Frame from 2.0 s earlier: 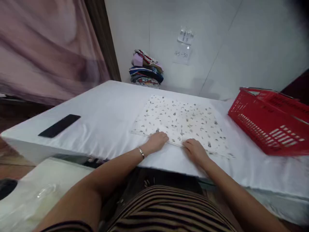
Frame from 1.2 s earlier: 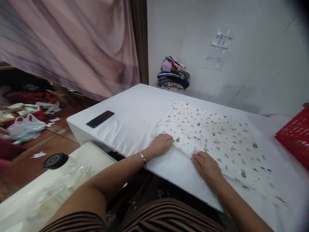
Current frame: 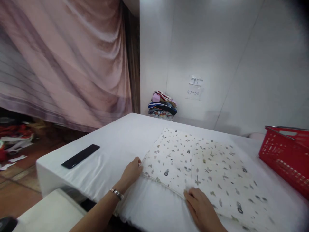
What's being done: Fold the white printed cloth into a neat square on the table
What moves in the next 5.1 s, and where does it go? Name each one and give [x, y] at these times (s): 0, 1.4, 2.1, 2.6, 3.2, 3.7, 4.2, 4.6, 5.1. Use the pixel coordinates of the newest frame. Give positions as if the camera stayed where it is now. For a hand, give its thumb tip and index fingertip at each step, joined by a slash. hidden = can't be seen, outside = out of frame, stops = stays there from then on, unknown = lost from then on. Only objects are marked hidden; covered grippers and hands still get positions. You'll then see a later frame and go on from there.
white printed cloth: [203, 164] [188, 160] [189, 160] [189, 160] [189, 160] [189, 160] [189, 160] [189, 160] [199, 160]
left hand: [140, 167]/[140, 165] [166, 130]/[164, 128] [170, 127]/[169, 128] [187, 138]/[187, 135] [170, 143]/[168, 137] [166, 144]/[163, 139] [148, 162]/[147, 159] [146, 165]/[144, 165] [149, 169]/[153, 166]

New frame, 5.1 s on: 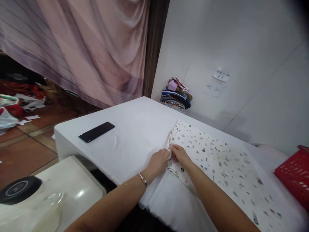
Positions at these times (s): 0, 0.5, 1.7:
left hand: [165, 160]/[169, 157] [167, 144]/[165, 148] [169, 141]/[169, 143]
right hand: [169, 146]/[169, 147] [169, 149]/[170, 151] [170, 139]/[171, 141]

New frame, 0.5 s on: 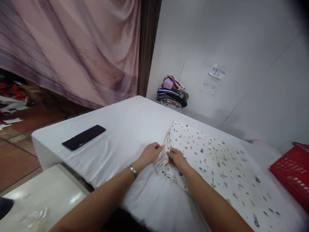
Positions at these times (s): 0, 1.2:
left hand: [164, 147]/[162, 151] [166, 143]/[167, 145]
right hand: [166, 153]/[167, 154] [167, 141]/[169, 143]

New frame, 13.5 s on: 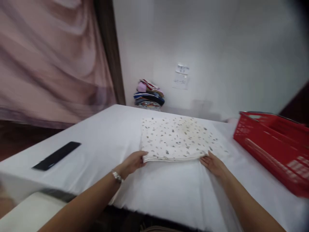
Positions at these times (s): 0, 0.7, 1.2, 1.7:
white printed cloth: [178, 138] [179, 151] [177, 151] [174, 149]
left hand: [148, 154]/[149, 153] [153, 192]/[152, 192] [144, 191]/[143, 193] unknown

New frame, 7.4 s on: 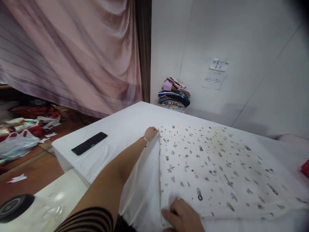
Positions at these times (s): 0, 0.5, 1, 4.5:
white printed cloth: [212, 168] [212, 168] [211, 167] [265, 219]
left hand: [158, 131]/[157, 133] [164, 140]/[159, 143] [162, 140]/[158, 140] [159, 164]/[163, 163]
right hand: [164, 226]/[164, 215] [168, 230]/[162, 217] outside/[164, 210] unknown

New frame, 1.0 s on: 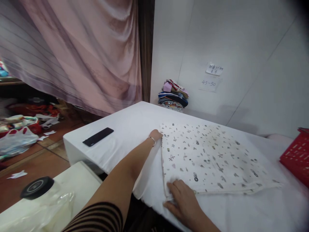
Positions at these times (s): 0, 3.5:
white printed cloth: [205, 156] [237, 173]
left hand: [163, 136]/[159, 136] [165, 146]/[167, 146]

